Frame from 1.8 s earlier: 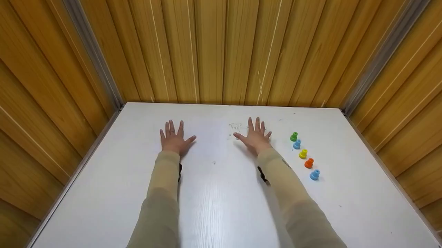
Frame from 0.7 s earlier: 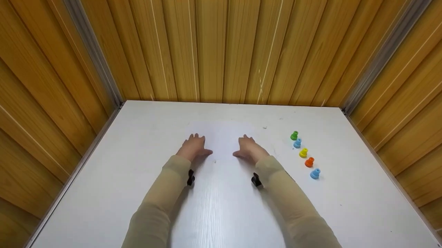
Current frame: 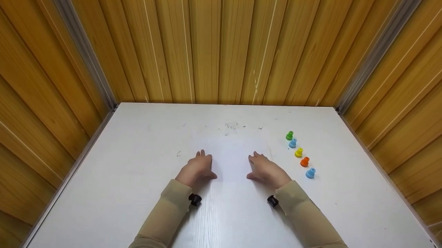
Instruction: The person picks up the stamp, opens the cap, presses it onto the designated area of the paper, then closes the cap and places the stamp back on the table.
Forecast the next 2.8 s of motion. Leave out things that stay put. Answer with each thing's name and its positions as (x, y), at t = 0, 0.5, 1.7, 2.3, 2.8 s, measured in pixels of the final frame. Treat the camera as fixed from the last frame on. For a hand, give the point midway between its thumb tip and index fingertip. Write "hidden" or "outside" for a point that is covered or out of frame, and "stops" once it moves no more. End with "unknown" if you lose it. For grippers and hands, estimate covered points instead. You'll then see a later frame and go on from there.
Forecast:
light blue stamp: (311, 174) (311, 174) (311, 173) (311, 173) (311, 162)
right hand: (252, 168) (257, 161) (313, 173) (314, 174) (313, 160)

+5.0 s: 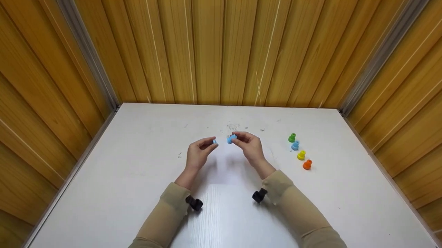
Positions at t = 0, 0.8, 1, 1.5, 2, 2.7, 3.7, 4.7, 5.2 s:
light blue stamp: (231, 139) (216, 146) (216, 146) (216, 147) (216, 147) (216, 146) (225, 145) (224, 147) (234, 142)
light blue stamp cap: (215, 142) (204, 144) (205, 144) (206, 144) (207, 144) (208, 144) (218, 146) (219, 148) hidden
left hand: (220, 144) (209, 144) (210, 145) (211, 145) (212, 145) (213, 145) (223, 149) (225, 150) (217, 156)
right hand: (235, 139) (218, 146) (218, 148) (218, 148) (218, 148) (218, 148) (229, 145) (227, 148) (238, 142)

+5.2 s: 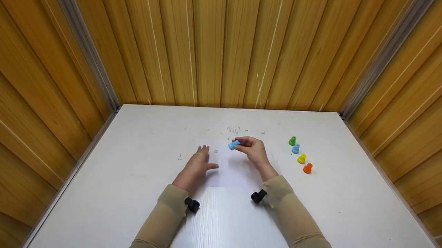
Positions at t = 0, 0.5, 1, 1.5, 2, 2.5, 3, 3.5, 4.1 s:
light blue stamp: (234, 145) (267, 133) (275, 139) stops
orange stamp: (307, 168) (307, 168) (307, 168) (307, 168) (307, 168) (307, 168) (308, 167) (309, 167) (304, 146)
right hand: (238, 145) (271, 133) (279, 139) (279, 141) (302, 138) (314, 164) (311, 168) (313, 167) (306, 145)

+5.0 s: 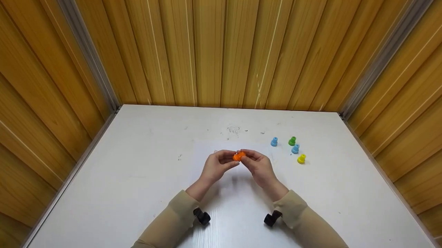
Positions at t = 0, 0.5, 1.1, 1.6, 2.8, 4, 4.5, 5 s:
orange stamp: (240, 156) (238, 156) (236, 139) (227, 145) (226, 150) (226, 149) (234, 138) (230, 149)
orange stamp cap: (235, 158) (233, 157) (211, 145) (209, 145) (209, 146) (209, 146) (213, 147) (223, 153)
left hand: (241, 160) (239, 161) (217, 148) (214, 148) (214, 149) (214, 149) (220, 149) (228, 155)
right hand: (245, 156) (243, 155) (239, 139) (230, 146) (228, 152) (228, 152) (237, 139) (234, 150)

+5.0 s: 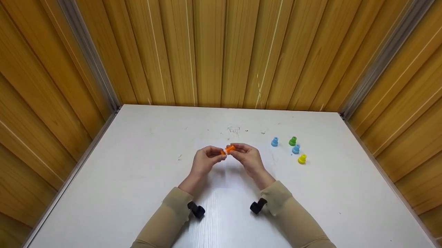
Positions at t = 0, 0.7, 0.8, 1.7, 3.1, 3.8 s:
orange stamp: (230, 149) (228, 151) (228, 151) (238, 146) (278, 149) (278, 150)
left hand: (229, 156) (229, 156) (229, 155) (216, 168) stops
right hand: (234, 150) (231, 153) (232, 152) (242, 146) (281, 150) (284, 146)

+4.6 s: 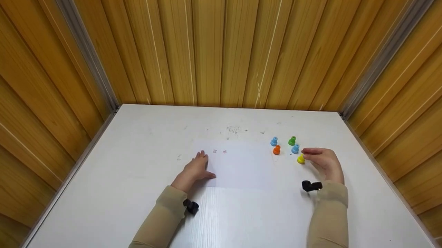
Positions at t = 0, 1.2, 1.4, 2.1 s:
yellow stamp: (301, 159) (301, 157) (302, 153) (276, 140)
right hand: (307, 155) (304, 156) (305, 152) (280, 139)

